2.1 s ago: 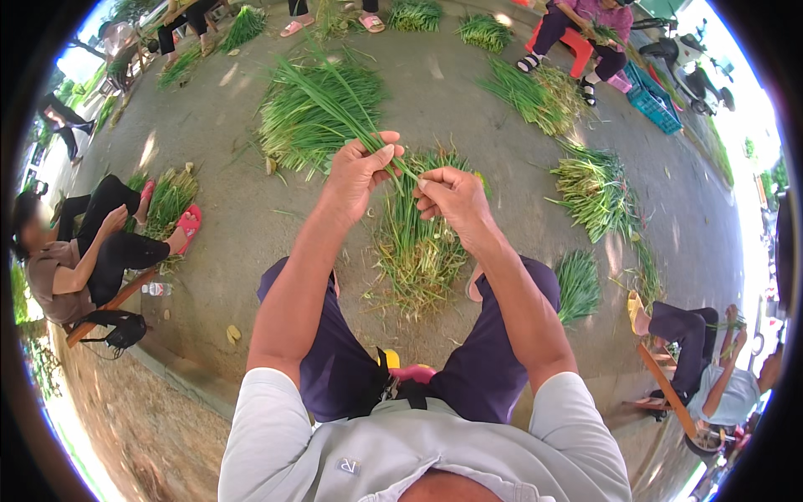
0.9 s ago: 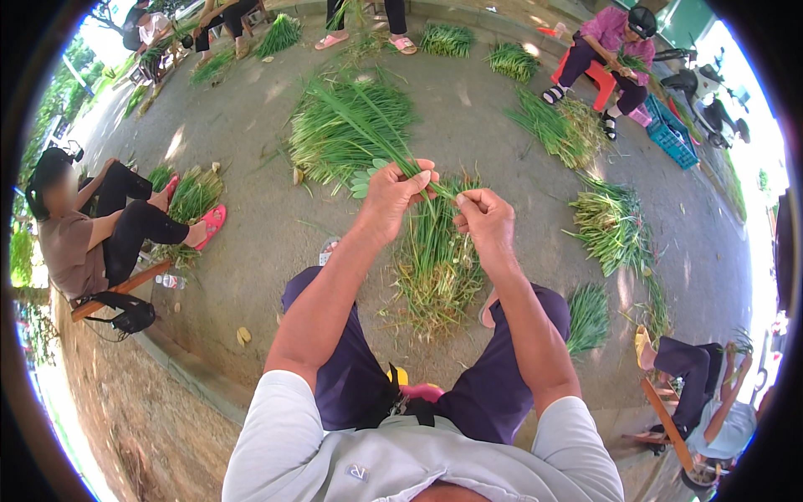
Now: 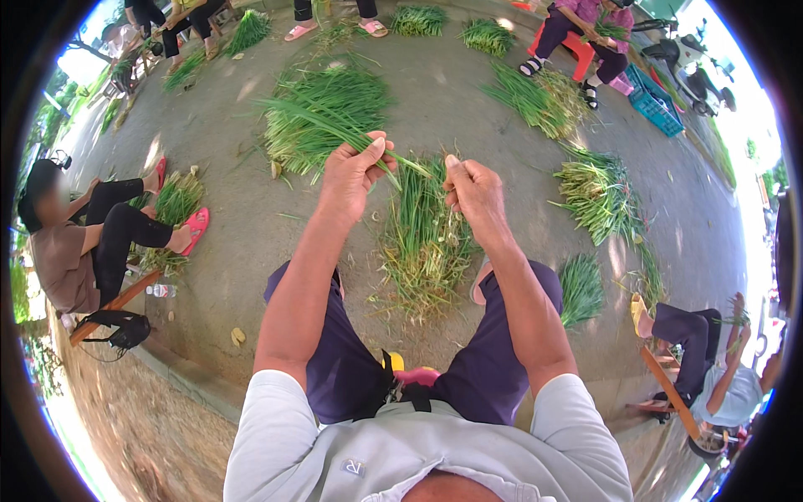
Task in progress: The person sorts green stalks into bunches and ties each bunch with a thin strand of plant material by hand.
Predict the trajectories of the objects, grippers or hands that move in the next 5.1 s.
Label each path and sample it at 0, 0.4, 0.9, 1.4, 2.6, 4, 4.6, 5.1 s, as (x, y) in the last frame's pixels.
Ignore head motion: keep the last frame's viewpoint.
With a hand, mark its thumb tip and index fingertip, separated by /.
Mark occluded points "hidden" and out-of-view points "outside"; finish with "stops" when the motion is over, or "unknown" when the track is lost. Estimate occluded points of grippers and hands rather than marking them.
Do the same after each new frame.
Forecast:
small bunch of green stalks: (345, 133) (350, 130) (351, 129) (370, 131) (361, 131) (356, 128) (363, 125) (366, 124)
left hand: (381, 141)/(383, 136) (387, 141)/(389, 138) (385, 142)/(389, 137) (395, 149)/(405, 144) (392, 145)/(400, 144) (389, 146)/(397, 140) (406, 156)/(414, 150) (407, 158)/(415, 151)
right hand: (449, 164)/(448, 177) (434, 172)/(431, 185) (433, 175)/(423, 187) (427, 190)/(433, 211) (425, 183)/(431, 195) (444, 163)/(439, 178) (425, 173)/(426, 183) (436, 162)/(424, 186)

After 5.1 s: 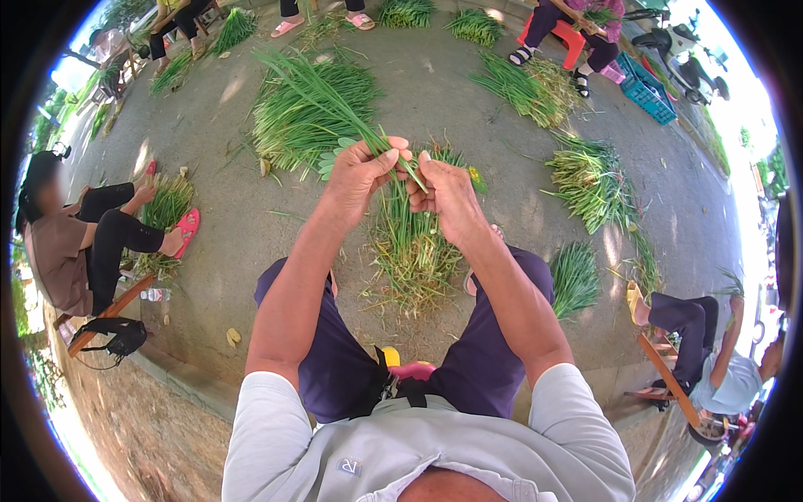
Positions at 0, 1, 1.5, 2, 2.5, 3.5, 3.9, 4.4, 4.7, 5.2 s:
small bunch of green stalks: (351, 118) (338, 121) (344, 121) (339, 120) (353, 122) (348, 117) (345, 115) (348, 118) (363, 116) (383, 118)
left hand: (394, 151)/(402, 144) (377, 140)/(384, 132) (380, 141)/(390, 132) (371, 137)/(381, 128) (384, 146)/(395, 138) (388, 146)/(393, 142) (385, 143)/(387, 142) (386, 146)/(388, 143) (397, 155)/(399, 151) (404, 154)/(408, 160)
right hand: (424, 154)/(412, 179) (415, 165)/(413, 180) (421, 161)/(425, 182) (423, 158)/(412, 170) (427, 158)/(422, 177) (414, 173)/(414, 183) (407, 192)/(414, 202) (421, 173)/(426, 180) (404, 184)/(409, 195) (422, 167)/(414, 179)

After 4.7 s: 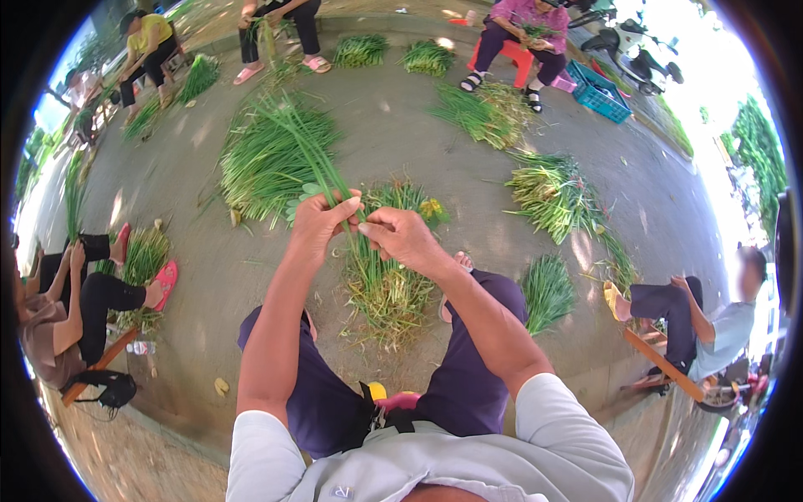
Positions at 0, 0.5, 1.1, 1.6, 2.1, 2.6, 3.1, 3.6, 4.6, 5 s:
small bunch of green stalks: (320, 166) (338, 166) (340, 154) (377, 168) (342, 160) (300, 163) (329, 164) (353, 200) (545, 234) (558, 305)
single long green stalk: hidden hidden hidden (324, 150) hidden hidden hidden (272, 161) (283, 168) (287, 171)
left hand: (354, 199)/(356, 195) (360, 197)/(365, 203) (364, 196)/(373, 195) (347, 189)/(353, 184) (360, 192)/(366, 182) (329, 183)/(333, 175) (353, 195)/(357, 189) (297, 172)/(302, 165) (307, 172)/(314, 165) (306, 176)/(315, 168)
right hand: (363, 226)/(370, 236) (378, 207)/(372, 219) (377, 209)/(369, 212) (392, 197)/(389, 205) (380, 212)/(379, 225) (381, 243)/(388, 243) (370, 214)/(371, 231) (395, 224)/(397, 227) (539, 250)/(532, 251) (557, 320)/(554, 319)

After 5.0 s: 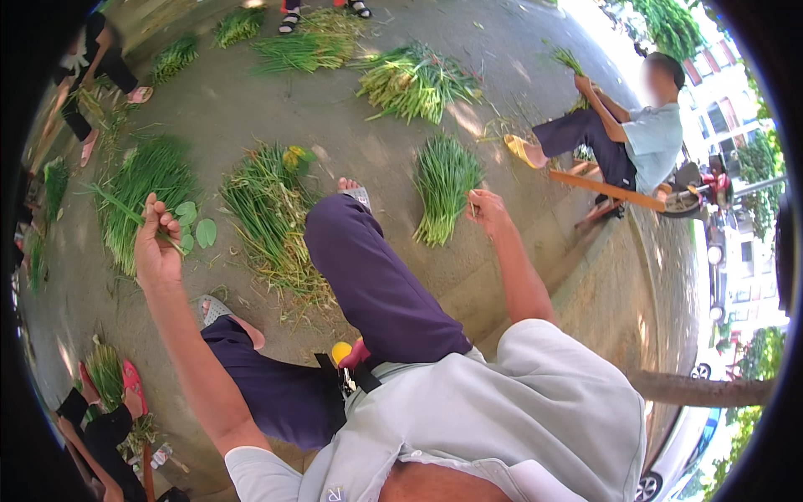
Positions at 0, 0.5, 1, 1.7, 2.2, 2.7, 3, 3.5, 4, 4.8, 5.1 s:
single long green stalk: (132, 215) (149, 203) (152, 190) (145, 192) (161, 182) (157, 186) (146, 194) (145, 195) (150, 197) (167, 176) (165, 168)
left hand: (148, 207)/(153, 194) (165, 199)/(170, 186) (172, 186)/(179, 178) (153, 188)/(168, 175) (172, 184)/(188, 176) (166, 186)/(179, 179) (155, 191)/(167, 180) (154, 191)/(166, 178) (155, 190)/(169, 177) (186, 182)/(192, 166) (183, 184)/(187, 170)
right hand: (468, 193)/(465, 193) (466, 195)/(467, 194) (441, 194)/(441, 202) (203, 226)/(206, 222) (203, 235)/(203, 237) (229, 246)/(230, 244) (252, 260)/(253, 258) (256, 255)/(255, 252) (258, 239)/(252, 234) (218, 208)/(222, 211) (217, 208)/(223, 211)

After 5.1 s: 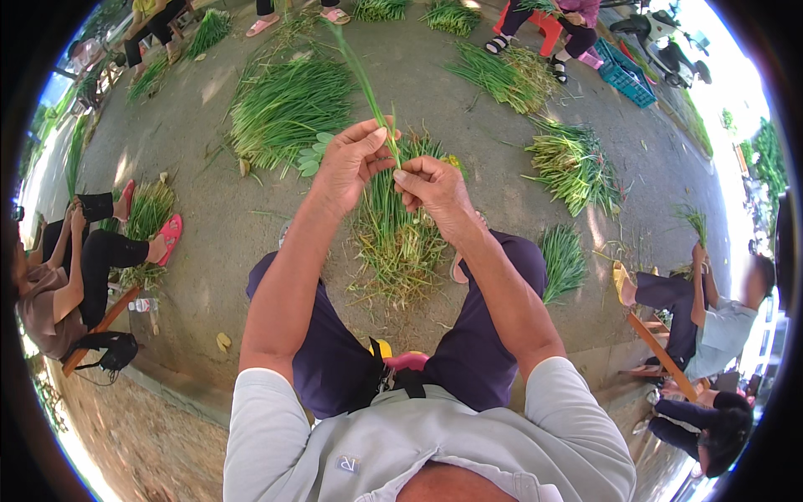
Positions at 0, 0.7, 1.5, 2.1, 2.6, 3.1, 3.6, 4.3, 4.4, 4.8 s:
single long green stalk: (373, 103) (371, 109) (369, 108) (362, 101) (342, 108) (378, 107) (411, 114) (371, 128) (355, 122) (386, 138)
left hand: (381, 129)/(389, 120) (381, 129)/(384, 126) (388, 134)/(383, 137) (387, 138)/(383, 140) (366, 128)/(364, 127) (395, 145)/(396, 149) (406, 152)/(421, 169) (365, 135)/(377, 136) (359, 131)/(371, 129) (379, 143)/(389, 144)
right hand: (399, 173)/(399, 177) (406, 167)/(395, 179) (398, 177)/(399, 188) (409, 163)/(402, 170) (401, 190)/(401, 194) (401, 166)/(397, 186) (410, 150)/(403, 165) (396, 192)/(397, 202) (411, 188)/(409, 193) (404, 179)/(401, 191)

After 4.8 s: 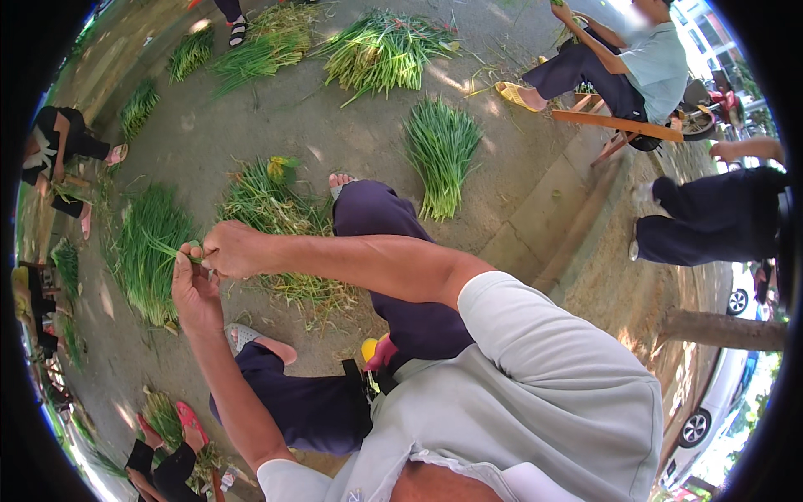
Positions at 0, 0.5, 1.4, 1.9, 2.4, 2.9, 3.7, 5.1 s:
single long green stalk: (176, 252) (368, 101) hidden hidden hidden hidden hidden hidden
left hand: (178, 259)/(186, 248) (141, 291)/(143, 281) (171, 262)/(177, 254) (174, 264)/(181, 257) (171, 269)/(178, 261) (178, 260)/(194, 252) (193, 250)/(205, 236) (224, 197)/(220, 193)
right hand: (213, 263)/(223, 270) (380, 117)/(380, 123) (457, 169)/(457, 174) (459, 191)/(460, 195) (412, 163)/(419, 173) (193, 224)/(206, 225) (206, 232)/(211, 239) (202, 175)/(205, 180)

